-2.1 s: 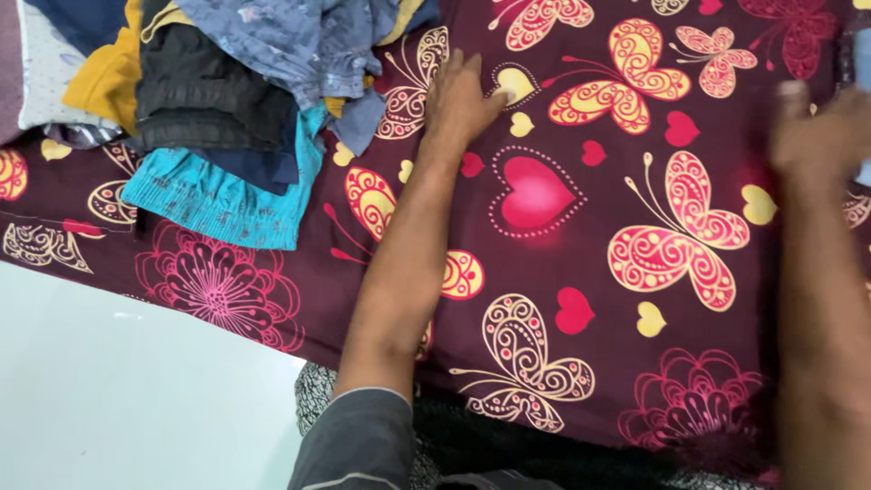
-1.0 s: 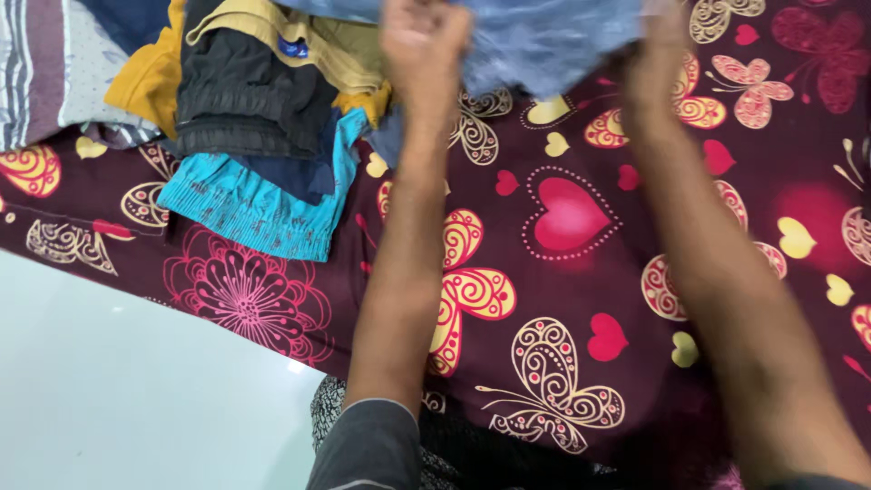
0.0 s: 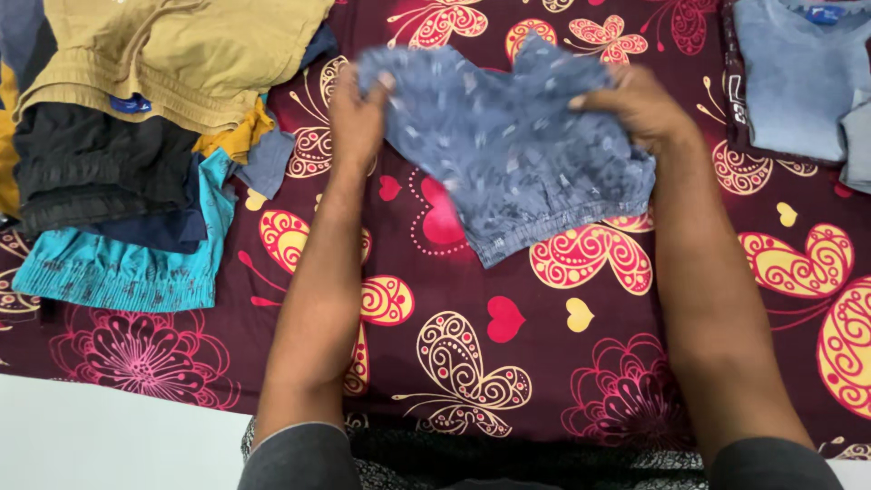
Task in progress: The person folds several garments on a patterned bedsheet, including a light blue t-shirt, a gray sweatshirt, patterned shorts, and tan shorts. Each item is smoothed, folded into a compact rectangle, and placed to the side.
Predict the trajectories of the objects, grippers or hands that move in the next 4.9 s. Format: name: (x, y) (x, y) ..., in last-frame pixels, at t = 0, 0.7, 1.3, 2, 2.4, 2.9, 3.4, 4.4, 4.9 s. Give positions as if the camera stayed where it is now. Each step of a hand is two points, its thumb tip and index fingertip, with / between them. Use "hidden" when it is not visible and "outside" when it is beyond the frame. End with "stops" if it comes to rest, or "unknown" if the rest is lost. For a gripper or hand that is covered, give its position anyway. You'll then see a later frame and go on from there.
blue patterned shorts: (514, 147) (509, 148) (537, 113) (535, 150) (535, 154) (533, 148) (533, 137) (528, 138) (538, 131)
left hand: (397, 82)/(384, 67) (408, 108)/(387, 54) (487, 203)/(478, 165) (504, 227)/(503, 215) (404, 105)/(369, 77) (384, 77)/(376, 56) (377, 70)/(348, 45) (679, 231)/(630, 194) (669, 189)/(663, 188)
right hand: (578, 104)/(562, 82) (590, 78)/(586, 53) (632, 119)/(671, 96) (681, 130)/(714, 106) (464, 56)/(460, 44) (464, 80)/(487, 61) (471, 42)/(483, 24) (658, 98)/(687, 113) (661, 47)/(667, 55)

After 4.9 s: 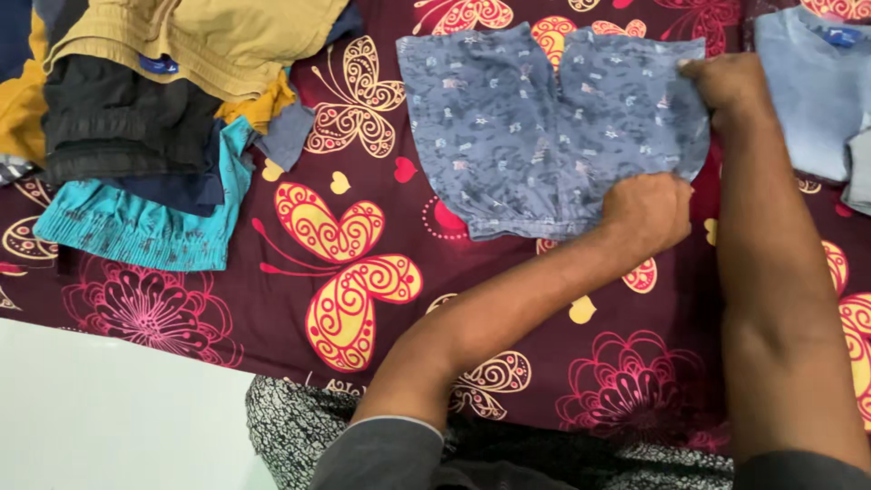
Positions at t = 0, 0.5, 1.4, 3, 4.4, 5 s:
blue patterned shorts: (555, 132) (497, 127) (500, 120) (588, 13) (563, 121) (556, 121)
left hand: (679, 203)/(672, 202) (510, 171)/(498, 187) (491, 196)/(482, 223) (444, 39)/(462, 20) (447, 170)/(453, 163) (441, 177)/(448, 166)
right hand: (680, 63)/(685, 72) (450, 10)/(466, 10) (407, 72)/(424, 60) (747, 38)/(731, 69) (566, 202)/(553, 181) (582, 200)/(566, 185)

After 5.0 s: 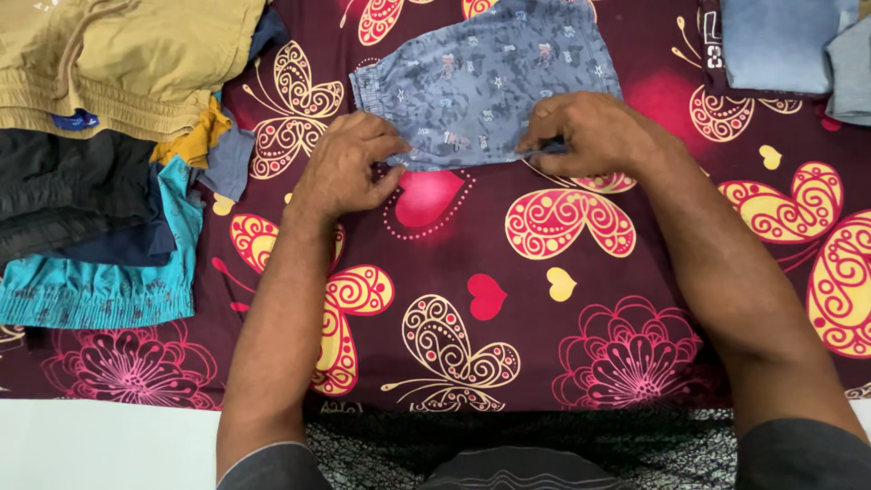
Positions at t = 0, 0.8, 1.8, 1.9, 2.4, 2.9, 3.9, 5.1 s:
blue patterned shorts: (490, 84) (487, 82) (501, 88) (489, 80) (486, 76) (501, 73) (481, 72) (519, 100)
left hand: (395, 167)/(399, 154) (408, 160)/(415, 141) (424, 101)/(414, 79) (448, 93)/(430, 58) (465, 122)/(399, 45) (451, 108)/(418, 59) (404, 170)/(403, 64) (342, 69)/(354, 60)
right hand: (544, 159)/(525, 148) (628, 106)/(611, 90) (547, 77)/(548, 45) (502, 80)/(503, 36) (487, 62)/outside (446, 117)/(454, 50) (529, 94)/(552, 16) (703, 3)/(751, 31)

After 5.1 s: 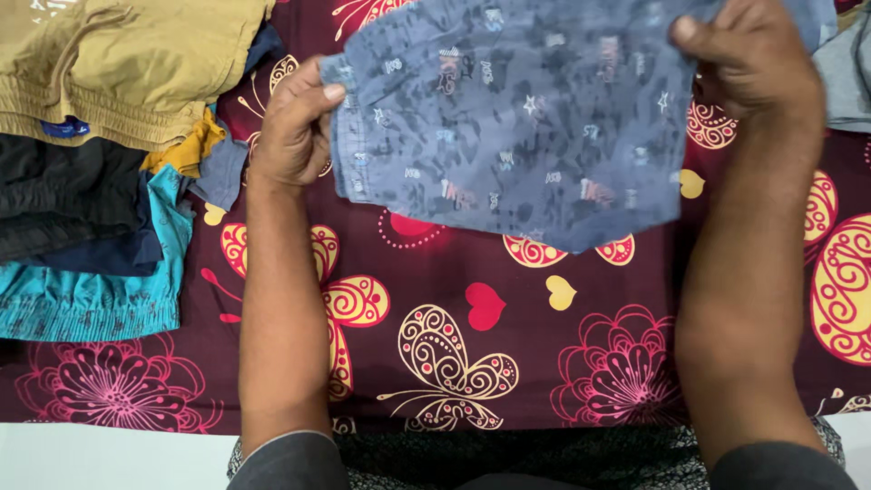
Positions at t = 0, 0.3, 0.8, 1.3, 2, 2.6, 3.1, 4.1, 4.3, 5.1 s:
blue patterned shorts: (510, 120) (519, 129) (513, 124) (497, 124) (490, 127) (488, 120) (492, 120) (494, 125) stops
left hand: (339, 90)/(351, 81) (398, 111)/(380, 115) (391, 116)/(370, 100) (379, 105)/(360, 89) (423, 210)/(386, 86) (374, 149)/(344, 128) (388, 174)/(359, 175) (369, 170)/(358, 162) (366, 172)/(360, 152) (352, 139)/(362, 93)
right hand: (680, 30)/(727, 57) (604, 75)/(611, 75) (603, 74)/(611, 58) (568, 61)/(601, 16) (541, 196)/(538, 73) (537, 175)/(531, 141) (508, 208)/(512, 190) (513, 207)/(512, 195) (512, 208)/(512, 195) (491, 188)/(494, 167)

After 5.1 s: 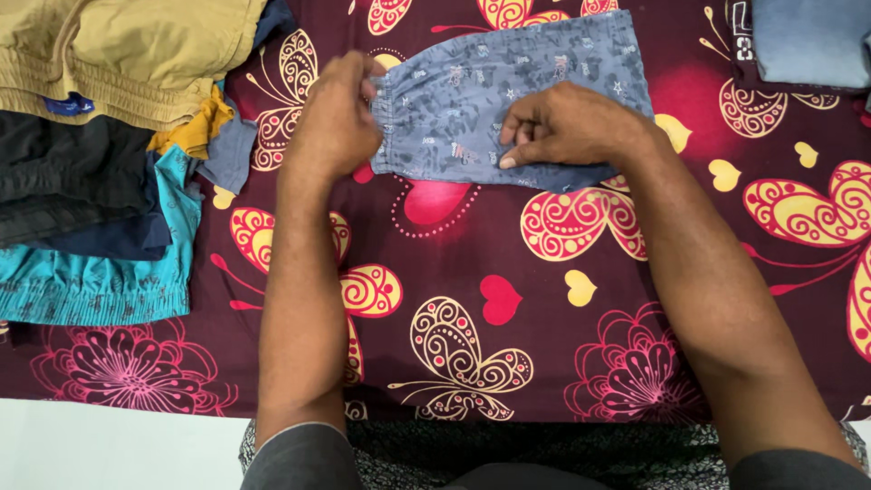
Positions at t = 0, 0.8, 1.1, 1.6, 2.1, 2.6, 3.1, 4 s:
blue patterned shorts: (509, 102) (514, 97) (510, 96) (518, 96) (506, 84) (442, 83) (442, 105) (467, 92)
left hand: (361, 113)/(371, 64) (472, 109)/(393, 55) (425, 76)/(371, 42) (438, 52)/(393, 6) (383, 30)/(405, 17) (404, 63)/(396, 39) (418, 118)/(391, 103) (420, 85)/(425, 78)
right hand: (506, 166)/(510, 145) (498, 118)/(546, 29) (559, 59)/(634, 2) (607, 117)/(661, 118) (583, 14)/(583, 11) (385, 165)/(414, 118) (465, 81)/(499, 54) (517, 23)/(525, 31)

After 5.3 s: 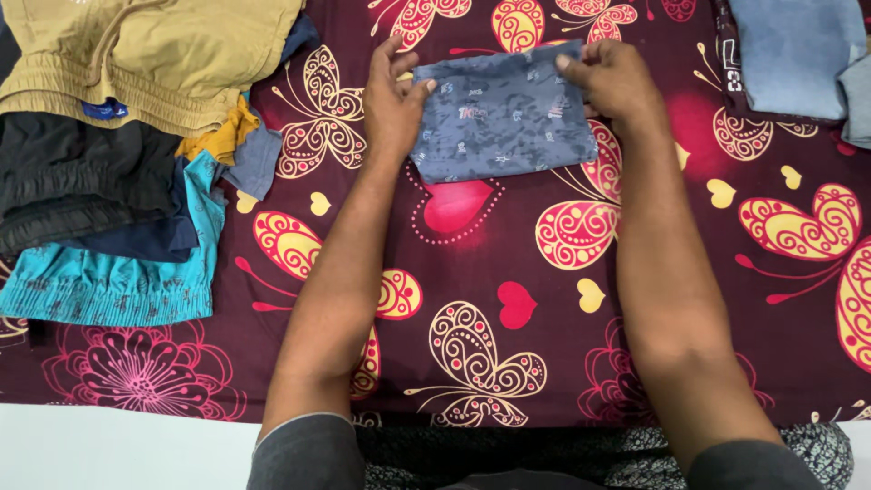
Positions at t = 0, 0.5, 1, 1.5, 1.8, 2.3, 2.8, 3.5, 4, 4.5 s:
blue patterned shorts: (501, 114) (493, 122) (493, 122) (504, 124) (506, 111) (531, 138) (513, 150) (517, 149) (506, 147) (509, 151)
left hand: (431, 85)/(398, 38) (483, 125)/(468, 73) (471, 128)/(411, 79) (440, 195)/(442, 160) (438, 152)/(440, 135) (446, 89)/(438, 77) (431, 96)/(415, 59) (463, 128)/(450, 85) (491, 183)/(463, 93) (487, 138)/(485, 104)
right hand: (563, 67)/(570, 64) (485, 84)/(502, 47) (519, 103)/(569, 53) (584, 188)/(559, 138) (599, 134)/(583, 120) (627, 67)/(609, 68) (534, 131)/(551, 83) (550, 106)/(595, 51) (510, 177)/(539, 88) (537, 121)/(535, 99)

